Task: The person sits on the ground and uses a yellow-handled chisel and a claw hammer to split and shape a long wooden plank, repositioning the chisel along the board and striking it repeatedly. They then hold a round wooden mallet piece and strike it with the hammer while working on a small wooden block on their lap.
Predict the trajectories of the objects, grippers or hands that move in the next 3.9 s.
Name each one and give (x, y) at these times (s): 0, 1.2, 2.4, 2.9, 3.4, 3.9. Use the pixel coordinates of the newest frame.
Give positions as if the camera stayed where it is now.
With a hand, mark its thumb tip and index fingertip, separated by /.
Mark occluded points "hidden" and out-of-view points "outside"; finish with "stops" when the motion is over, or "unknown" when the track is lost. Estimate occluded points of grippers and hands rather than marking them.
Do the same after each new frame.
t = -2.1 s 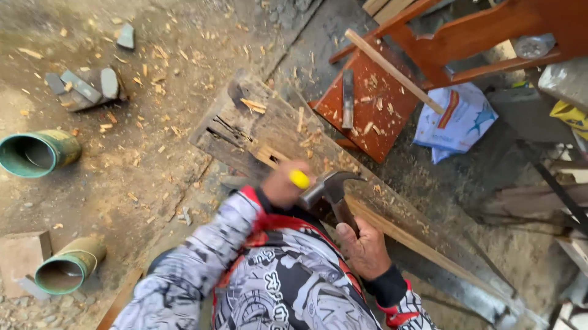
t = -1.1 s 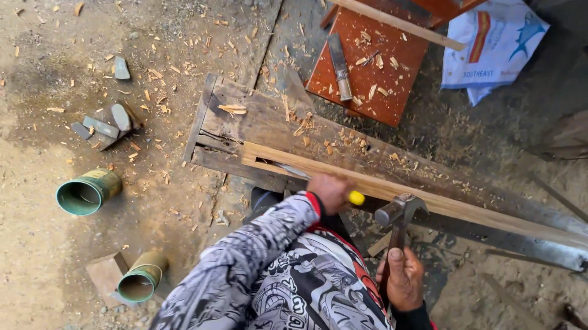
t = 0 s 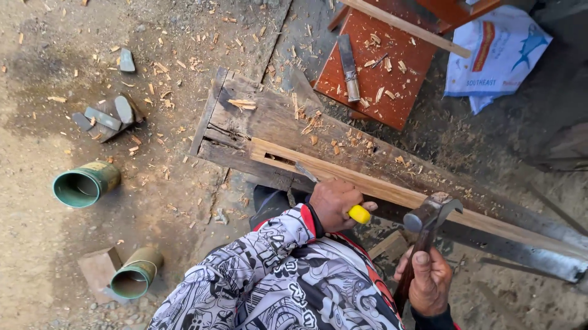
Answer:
claw hammer: (422, 246) (367, 221) (421, 224) (387, 207) (379, 214) (373, 182)
yellow-handled chisel: (334, 193) (325, 193) (249, 162) (265, 179) (279, 143) (315, 141)
left hand: (372, 209)/(351, 206) (351, 197)/(337, 191) (260, 148)/(253, 159) (293, 189)/(277, 184) (305, 156)/(310, 150) (329, 162)/(334, 155)
right hand: (423, 253)/(409, 254) (359, 226)/(365, 231) (392, 234)/(400, 239) (367, 222)/(377, 228) (362, 230)/(368, 232) (358, 196)/(363, 201)

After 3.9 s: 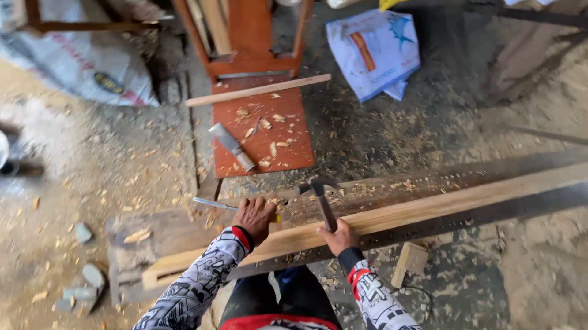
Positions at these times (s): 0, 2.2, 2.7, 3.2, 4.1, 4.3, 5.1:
claw hammer: (326, 209) hidden hidden (293, 235) (341, 204) (350, 206) (332, 198)
yellow-handled chisel: (239, 210) (258, 127) stops
wide chisel with round wooden handle: (232, 148) hidden hidden hidden (195, 265) (198, 265) (224, 247)

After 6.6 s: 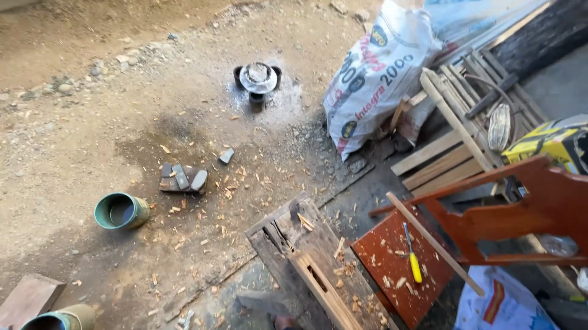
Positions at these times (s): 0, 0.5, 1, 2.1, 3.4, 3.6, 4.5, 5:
claw hammer: hidden hidden outside outside outside outside (440, 323) (437, 329)
wide chisel with round wooden handle: hidden hidden outside outside (337, 325) (340, 306) (355, 321) (345, 321)

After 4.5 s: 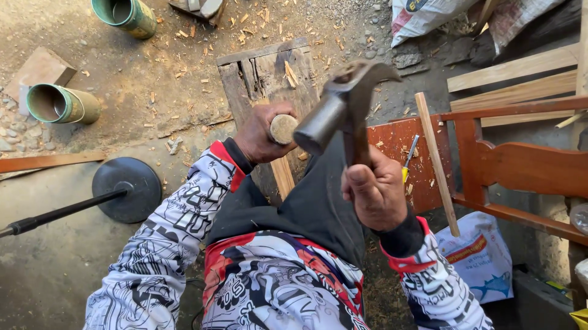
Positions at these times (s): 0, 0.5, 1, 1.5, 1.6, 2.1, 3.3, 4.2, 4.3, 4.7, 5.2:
claw hammer: (356, 147) (347, 147) (302, 155) (332, 154) (335, 154) (308, 143) (332, 187) (326, 133) (309, 130) (301, 133) (295, 141)
wide chisel with round wooden handle: (280, 131) (276, 136) (266, 141) (274, 124) (275, 128) (272, 137) (239, 71) (270, 115) (269, 117) (260, 120) (259, 127)
left hand: (298, 138)/(295, 122) (293, 143)/(290, 128) (288, 149)/(289, 129) (293, 137)/(288, 121) (296, 138)/(290, 124) (293, 148)/(293, 127) (275, 87)/(260, 77) (293, 125)/(294, 103) (290, 126)/(290, 108) (281, 126)/(278, 111) (279, 131)/(277, 126)
right hand: (354, 168)/(343, 169) (348, 169)/(338, 169) (314, 177)/(329, 177) (333, 176)/(334, 190) (338, 175)/(335, 188) (319, 164)/(331, 173) (330, 209)/(323, 226) (337, 165)/(332, 171) (320, 157)/(328, 169) (314, 159)/(328, 165) (303, 164)/(322, 172)

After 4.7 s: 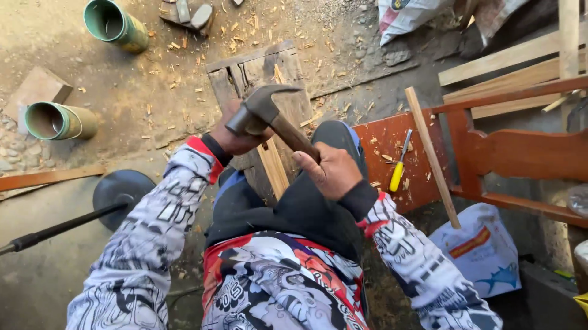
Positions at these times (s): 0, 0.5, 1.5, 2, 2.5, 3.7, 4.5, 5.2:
claw hammer: (288, 134) (284, 142) (295, 144) (293, 139) (300, 161) (342, 130) (366, 168) (328, 151)
wide chisel with round wooden handle: (250, 126) (250, 133) (263, 138) (260, 138) (275, 170) (265, 140) (215, 78) (233, 121)
left hand: (271, 130)/(267, 116) (269, 136)/(267, 131) (282, 146)/(281, 121) (278, 145)/(275, 122) (281, 169)/(284, 142) (283, 148)/(274, 136) (241, 84)/(210, 49) (262, 115)/(245, 113)
right hand: (303, 158)/(318, 163) (293, 164)/(313, 171) (307, 168)/(322, 182) (306, 168)/(323, 178) (307, 181)/(316, 191) (339, 168)/(344, 182) (369, 187)/(360, 200) (319, 184)/(331, 187)

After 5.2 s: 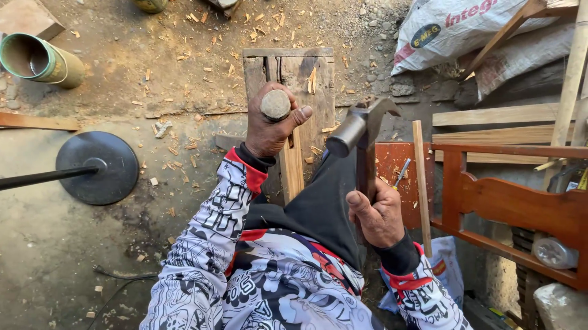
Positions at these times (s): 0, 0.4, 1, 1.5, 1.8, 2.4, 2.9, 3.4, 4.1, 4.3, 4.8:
claw hammer: (366, 165) (347, 142) (354, 104) (343, 118) (311, 126) (367, 105) (346, 109) (327, 136) (331, 124) (328, 120) (350, 101)
wide chisel with round wooden handle: (277, 107) (279, 107) (277, 110) (276, 113) (275, 114) hidden hidden (284, 99) (292, 111) (294, 115) hidden
left hand: (310, 110)/(292, 103) (309, 116)/(298, 102) (307, 114)/(300, 85) (306, 117)/(293, 89) (300, 117)/(289, 92) (318, 114)/(305, 80) (317, 119)/(306, 86) (313, 123)/(305, 103) (322, 127)/(310, 98) (319, 123)/(310, 93) (317, 122)/(306, 94)
right hand: (352, 195)/(356, 199) (349, 176)/(351, 181) (350, 152)/(364, 148) (347, 160)/(361, 156) (329, 158)/(358, 158) (350, 143)/(359, 141) (347, 142)/(357, 140) (325, 177)/(339, 173) (338, 151)/(365, 154) (336, 150)/(365, 154) (344, 143)/(365, 141)

